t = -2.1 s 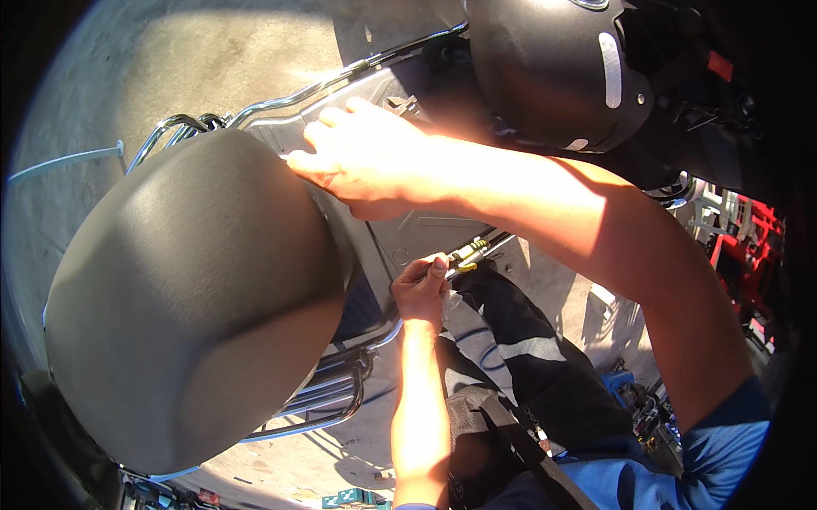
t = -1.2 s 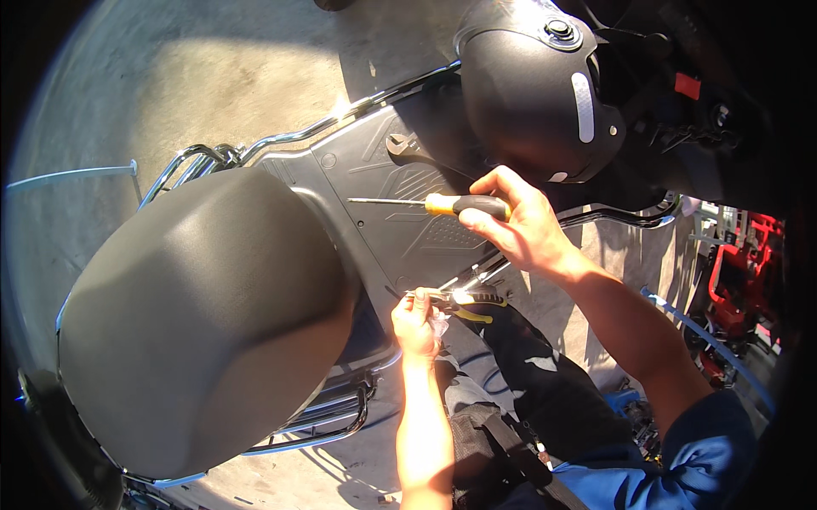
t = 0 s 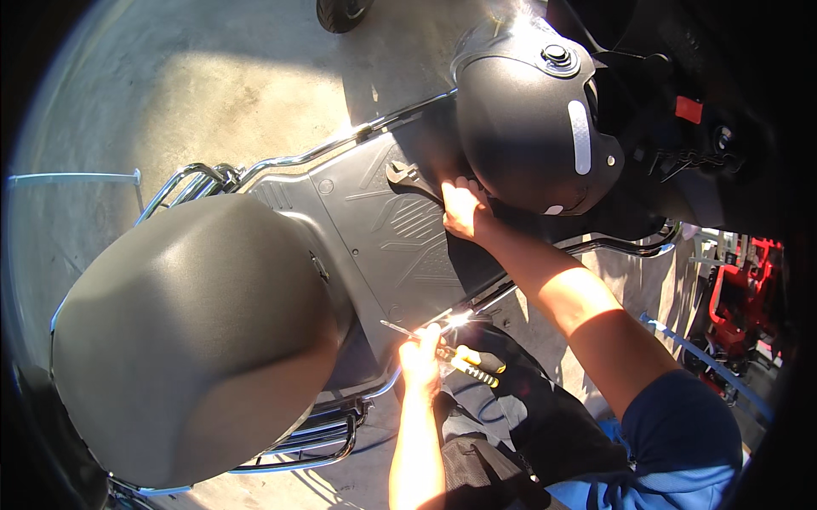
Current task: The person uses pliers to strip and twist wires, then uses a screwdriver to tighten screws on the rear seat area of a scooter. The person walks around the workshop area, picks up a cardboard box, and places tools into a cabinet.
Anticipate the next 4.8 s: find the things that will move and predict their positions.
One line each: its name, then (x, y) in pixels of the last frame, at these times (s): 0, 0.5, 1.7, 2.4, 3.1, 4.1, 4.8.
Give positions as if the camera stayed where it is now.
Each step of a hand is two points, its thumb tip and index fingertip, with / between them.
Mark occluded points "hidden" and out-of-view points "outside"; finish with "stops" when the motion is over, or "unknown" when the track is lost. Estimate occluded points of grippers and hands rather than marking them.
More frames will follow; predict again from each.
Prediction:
yellow-handled pliers: (470, 368) (473, 382) (506, 486) outside outside outside outside
yellow and black screwdriver: (454, 349) (453, 366) (438, 483) outside outside outside outside
adjustable wrench: (421, 185) (433, 143) outside outside outside outside outside
dark green gloves: hidden hidden (463, 453) outside outside outside outside
left hand: (433, 326)/(439, 341) (426, 333)/(442, 354) (461, 479)/(463, 458) outside outside outside outside
right hand: (453, 210)/(449, 191) (442, 159)/(463, 123) (520, 481)/(513, 464) outside outside outside outside

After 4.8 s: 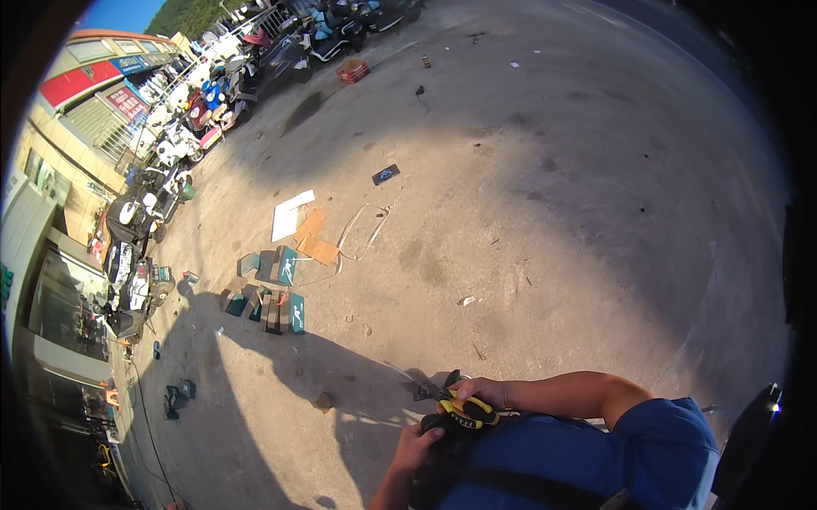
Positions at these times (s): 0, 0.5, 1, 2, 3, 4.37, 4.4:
yellow-handled pliers: (463, 409) (447, 194) (475, 102) (506, 81) hidden (389, 38) (386, 38)
yellow and black screwdriver: (447, 399) (440, 173) (488, 94) (510, 76) (442, 45) (387, 38) (385, 38)
adjustable wrench: (434, 393) (437, 164) (486, 90) (511, 74) (434, 48) (383, 39) (380, 39)
dark green gloves: (440, 431) (395, 303) (388, 192) (409, 83) (412, 59) (354, 57) (353, 57)
blue and yellow spray can: (426, 61) (426, 61) (426, 61) (426, 61) (426, 61) (379, 46) (376, 46)
left hand: (440, 428)/(445, 425) (394, 297)/(391, 311) (397, 176)/(395, 191) (409, 79)/(407, 89) (408, 53)/(409, 59) (354, 55)/(358, 55) (353, 55)/(357, 55)
right hand: (457, 395)/(442, 408) (454, 187)/(434, 186) (480, 99)/(474, 97) (504, 77)/(507, 76) (432, 49)/(438, 48) (380, 41)/(384, 41) (378, 41)/(382, 42)

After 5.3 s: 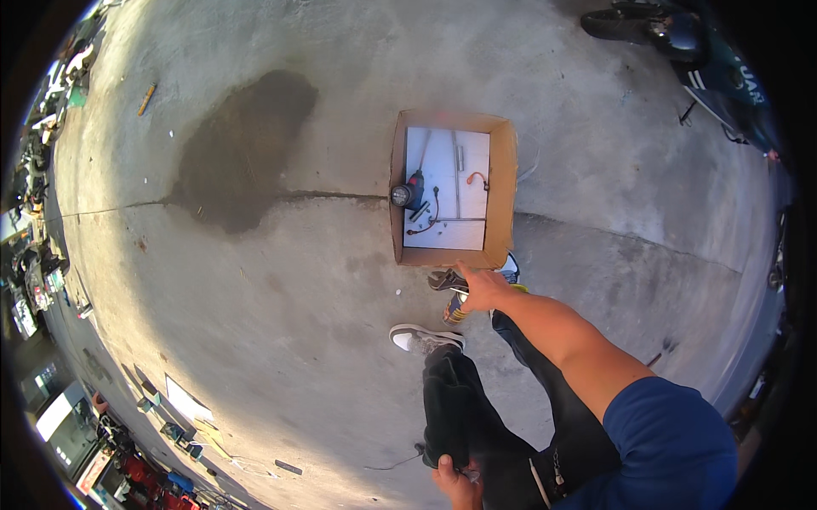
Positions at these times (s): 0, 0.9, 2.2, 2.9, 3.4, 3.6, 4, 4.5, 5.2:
adjustable wrench: (449, 280) (430, 255) (72, 315) (62, 333) (53, 348) (53, 343) (52, 337) hidden hidden
dark green gloves: (446, 414) (374, 465) (231, 484) (139, 441) (118, 427) (105, 418) (93, 407) (76, 385) (61, 361)
blue and yellow spray can: (457, 307) (468, 308) (95, 326) (69, 335) (63, 354) (64, 351) (59, 344) (54, 335) (48, 319)
red cardboard box with tools: (452, 190) (452, 208) (96, 286) (72, 317) (60, 336) (61, 336) (58, 333) (51, 323) (45, 311)
left hand: (440, 457)/(446, 447) (387, 507)/(405, 506) (227, 489)/(237, 487) (142, 450)/(145, 451) (117, 430)/(121, 430) (104, 421)/(108, 422) (91, 409)/(95, 409) (80, 398)/(82, 399) (61, 371)/(64, 372)
right hand: (466, 308)/(463, 261) (454, 304)/(468, 252) (77, 336)/(73, 303) (64, 344)/(63, 328) (56, 356)/(54, 345) (56, 352)/(55, 341) (54, 346)/(53, 335) (50, 336)/(50, 327) (45, 320)/(46, 313)

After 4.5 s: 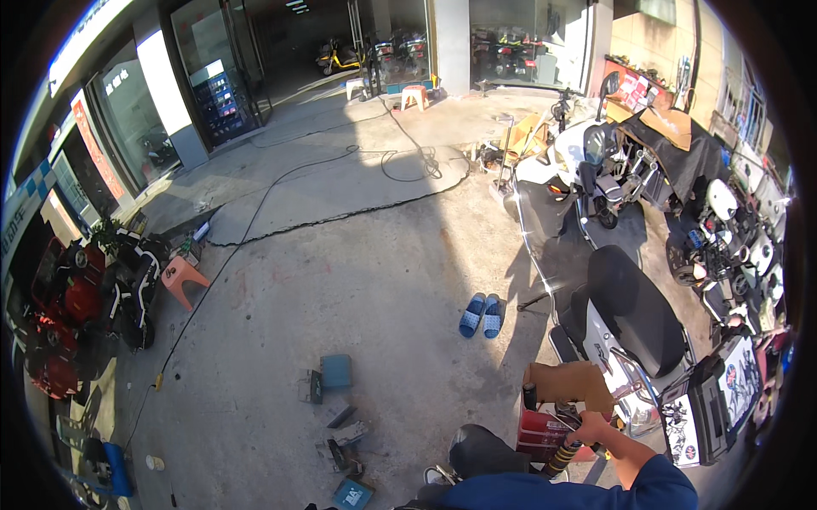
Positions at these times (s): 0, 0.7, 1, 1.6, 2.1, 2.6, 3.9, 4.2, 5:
yellow and black screwdriver: hidden hidden hidden hidden hidden hidden hidden (454, 73) (482, 66)
adjustable wrench: hidden hidden hidden hidden hidden hidden (444, 85) (456, 73) (487, 65)
dark green gloves: (345, 502) (306, 275) (304, 209) (342, 144) (358, 121) (381, 105) (410, 86) (413, 85) (450, 57)
blue and yellow spray can: (562, 458) (491, 291) (465, 237) (451, 167) (448, 116) (458, 102) (438, 86) (448, 75) (478, 66)
red cardboard box with tools: (563, 408) (500, 283) (483, 232) (465, 171) (462, 120) (468, 108) (447, 96) stops
left hand: outside (275, 276)/(272, 289) (297, 203)/(291, 216) (330, 138)/(326, 147) (352, 117)/(350, 121) (371, 99)/(370, 103) (408, 83)/(405, 85) (409, 81)/(407, 84) (444, 53)/(443, 55)
right hand: (566, 444)/(579, 429) (489, 282)/(505, 285) (462, 229)/(480, 234) (449, 164)/(461, 170) (447, 112)/(458, 116) (457, 99)/(465, 104) (441, 84)/(446, 87) (450, 73)/(454, 75) (482, 65)/(483, 67)

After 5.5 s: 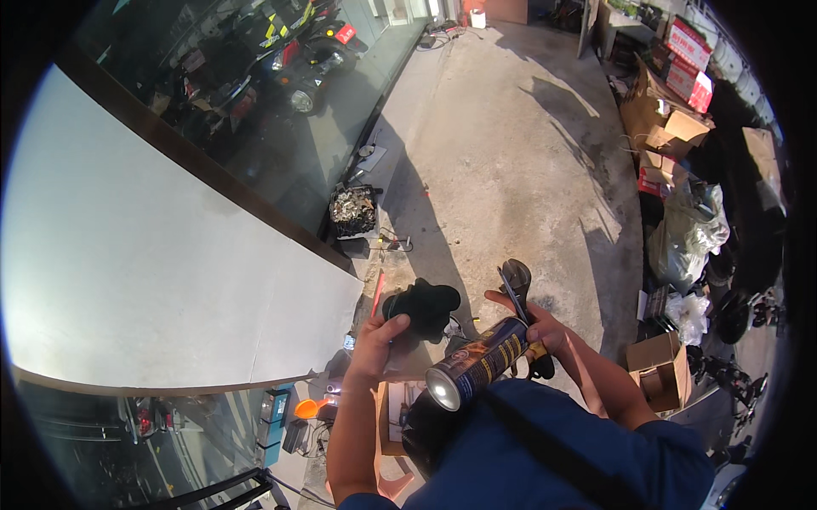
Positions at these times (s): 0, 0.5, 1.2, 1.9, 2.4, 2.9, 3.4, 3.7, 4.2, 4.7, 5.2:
yellow-handled pliers: (536, 360) (520, 258) hidden hidden (453, 103) (483, 67) (515, 38) hidden hidden hidden hidden
yellow and black screwdriver: (527, 324) (513, 226) (510, 131) (497, 100) (465, 90) (487, 62) (522, 36) (521, 17) (536, 9) outside outside
adjustable wrench: (518, 288) (509, 197) (507, 113) (495, 88) (469, 73) (492, 53) (527, 29) (525, 12) (542, 6) outside outside
dark green gloves: (420, 309) (477, 215) (481, 128) (456, 118) (448, 82) (473, 53) (512, 31) (510, 14) (527, 5) outside outside
blue and yellow spray can: (479, 363) (468, 262) (482, 154) (477, 122) (436, 95) (454, 54) (450, 9) (476, 2) outside outside outside
crumpled clear plastic scrap: (381, 388) (408, 235) (349, 212) hidden hidden hidden hidden hidden hidden hidden hidden
left hand: (405, 318)/(411, 326) (404, 204)/(417, 215) (341, 208)/(344, 206) (327, 223)/(328, 223) (346, 144)/(351, 147) (438, 65)/(444, 50) (454, 15)/(457, 18) (478, 7)/(482, 9) outside outside outside
right hand: (532, 340)/(491, 301) (512, 231)/(493, 222) (507, 121)/(501, 142) (499, 97)/(488, 116) (461, 78)/(458, 100) (480, 52)/(483, 69) (514, 31)/(516, 38) (515, 15)/(516, 18) (531, 7)/(533, 9) outside outside

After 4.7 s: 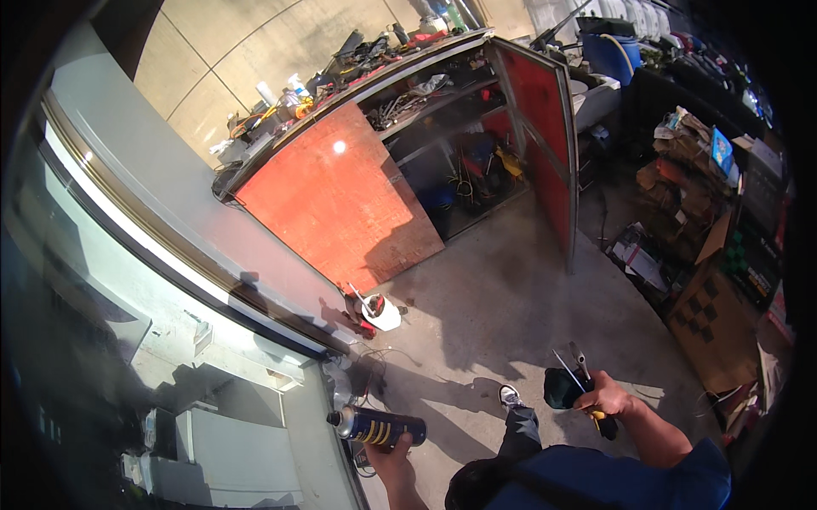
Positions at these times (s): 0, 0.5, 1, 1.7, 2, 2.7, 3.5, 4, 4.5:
yellow and black screwdriver: (588, 400) (547, 265) (473, 185) (429, 155) (432, 129) (454, 134) (454, 138) (438, 135) (432, 137)
adjustable wrench: (582, 367) (540, 236) (465, 175) (426, 149) (426, 123) (458, 127) (468, 140) (466, 141) (473, 116)
dark green gloves: (563, 388) (510, 256) (455, 183) (417, 157) (416, 132) (442, 134) (440, 138) (426, 135) (419, 138)
blue and yellow spray can: (379, 427) (310, 187) (279, 118) (286, 112) stops
left hand: (411, 434)/(373, 417) (326, 193)/(305, 186) (290, 118)/(281, 118) (280, 124)/(262, 130) (401, 145)/(404, 132) (453, 131)/(455, 138) (451, 138)/(456, 144) (437, 136)/(442, 139) (432, 139)/(434, 141)
right hand: (576, 407)/(575, 395) (532, 263)/(534, 257) (464, 188)/(465, 186) (422, 156)/(425, 159) (425, 130)/(422, 134) (452, 125)/(453, 132) (464, 137)/(465, 136) (461, 140)/(463, 140) (475, 123)/(475, 114)

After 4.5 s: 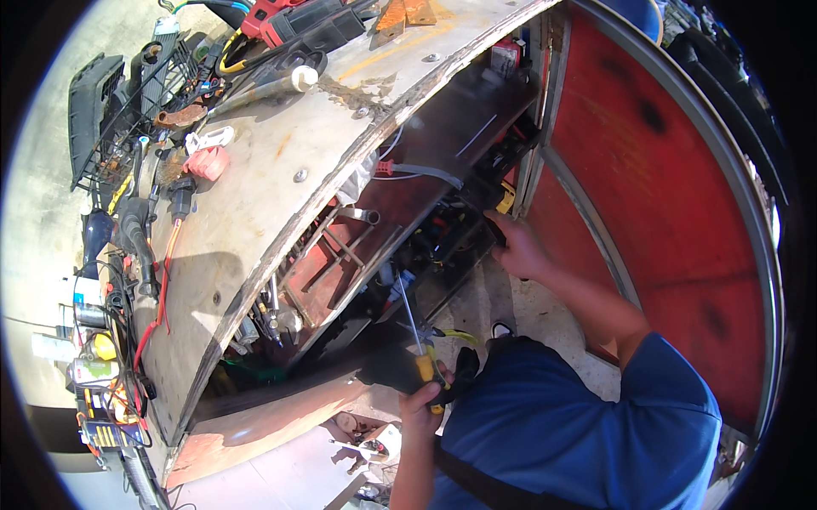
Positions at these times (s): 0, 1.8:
yellow-handled pliers: (452, 339) (414, 388)
yellow and black screwdriver: (423, 357) (414, 404)
dark green gloves: (393, 371) (392, 427)
left hand: (436, 389)/(427, 359) (438, 419)/(427, 408)
right hand: (497, 247)/(488, 211) (238, 234)/(238, 224)

